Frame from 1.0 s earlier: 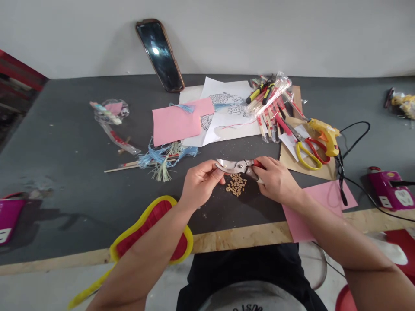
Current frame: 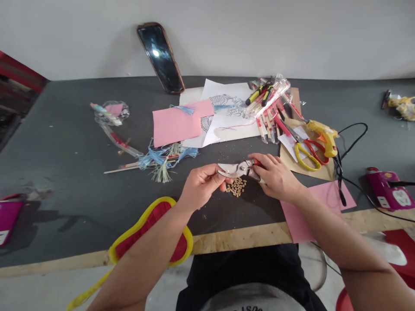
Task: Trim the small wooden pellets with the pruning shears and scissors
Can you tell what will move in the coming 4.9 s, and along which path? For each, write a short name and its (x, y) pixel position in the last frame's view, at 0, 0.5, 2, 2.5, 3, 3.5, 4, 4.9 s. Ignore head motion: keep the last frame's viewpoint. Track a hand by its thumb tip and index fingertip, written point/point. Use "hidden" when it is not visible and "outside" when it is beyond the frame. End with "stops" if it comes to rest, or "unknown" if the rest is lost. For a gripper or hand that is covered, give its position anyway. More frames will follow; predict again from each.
left hand: (228, 172)/(231, 180) (225, 172)/(229, 178) (225, 166)/(227, 172) (227, 172)/(231, 179) (228, 169)/(231, 174) (229, 173)/(228, 182) (226, 170)/(226, 180) (227, 171)/(226, 184)

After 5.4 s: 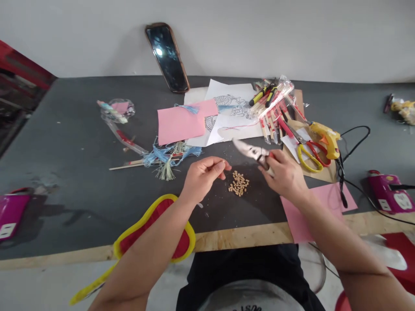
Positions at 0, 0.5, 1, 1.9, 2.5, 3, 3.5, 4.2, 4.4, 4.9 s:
small wooden pellet: (225, 162) (229, 161) (226, 159) (236, 173) (236, 177) stops
left hand: (227, 163)/(229, 168) (231, 164)/(229, 159) (227, 161)/(228, 155) (238, 176)/(238, 174) (240, 180)/(239, 183) stops
right hand: (261, 166)/(262, 167) (269, 154)/(268, 154) (271, 134)/(270, 136) (239, 174)/(241, 178) (239, 179)/(234, 179) stops

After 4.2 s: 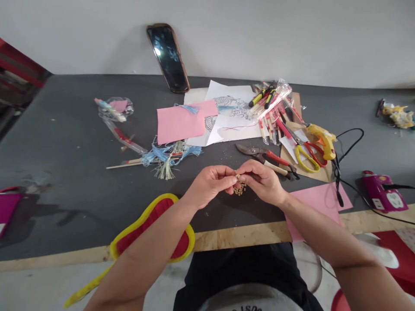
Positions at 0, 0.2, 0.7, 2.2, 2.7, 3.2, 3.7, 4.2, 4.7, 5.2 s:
red-handled pruning shears: (261, 154) (261, 154) (261, 154) (262, 153) (279, 127) (257, 153) (245, 160) stops
small wooden pellet: (237, 176) (237, 177) (238, 177) (228, 160) (222, 157) (222, 158) (223, 162) stops
left hand: (240, 180)/(238, 182) (239, 179)/(238, 182) (240, 180)/(238, 183) (230, 163)/(229, 163) (226, 159)/(224, 160) (223, 159)/(223, 160) (225, 162)/(227, 164) (227, 163)/(230, 169) stops
right hand: (239, 178)/(236, 177) (239, 177)/(235, 177) (239, 177)/(237, 177) (264, 163)/(269, 158) (275, 150)/(272, 149) (269, 166)/(260, 162) (258, 171)/(249, 164) (257, 172)/(249, 167) (258, 171)/(252, 170) (256, 174)/(252, 148)

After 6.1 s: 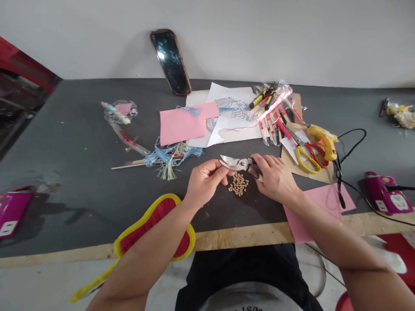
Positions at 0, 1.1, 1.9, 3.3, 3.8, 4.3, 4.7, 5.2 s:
right hand: (257, 174)/(252, 158) (259, 174)/(251, 170) (253, 174)/(253, 174) (258, 174)/(252, 171) (257, 176)/(250, 173) (256, 177)/(248, 173) (258, 176)/(252, 173) (253, 175)/(247, 159)

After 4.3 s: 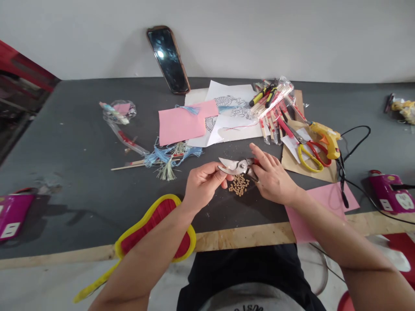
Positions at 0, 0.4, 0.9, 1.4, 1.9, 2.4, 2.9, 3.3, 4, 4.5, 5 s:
right hand: (256, 177)/(249, 173) (258, 176)/(252, 172) (254, 175)/(247, 158) (255, 171)/(252, 161) (258, 176)/(252, 172) (252, 177)/(251, 176) (256, 175)/(251, 171) (257, 176)/(249, 168) (252, 176)/(249, 158) (257, 176)/(248, 160) (257, 174)/(251, 171)

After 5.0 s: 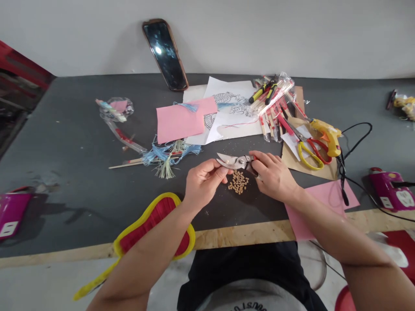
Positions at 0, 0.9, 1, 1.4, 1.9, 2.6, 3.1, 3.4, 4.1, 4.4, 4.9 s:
right hand: (256, 172)/(250, 169) (253, 176)/(249, 172) (254, 176)/(249, 173) (256, 174)/(249, 167) (254, 173)/(249, 166) (257, 175)/(248, 158) (257, 173)/(249, 152) (257, 173)/(250, 169) (252, 175)/(252, 173) (251, 174)/(254, 175) (256, 175)/(250, 169)

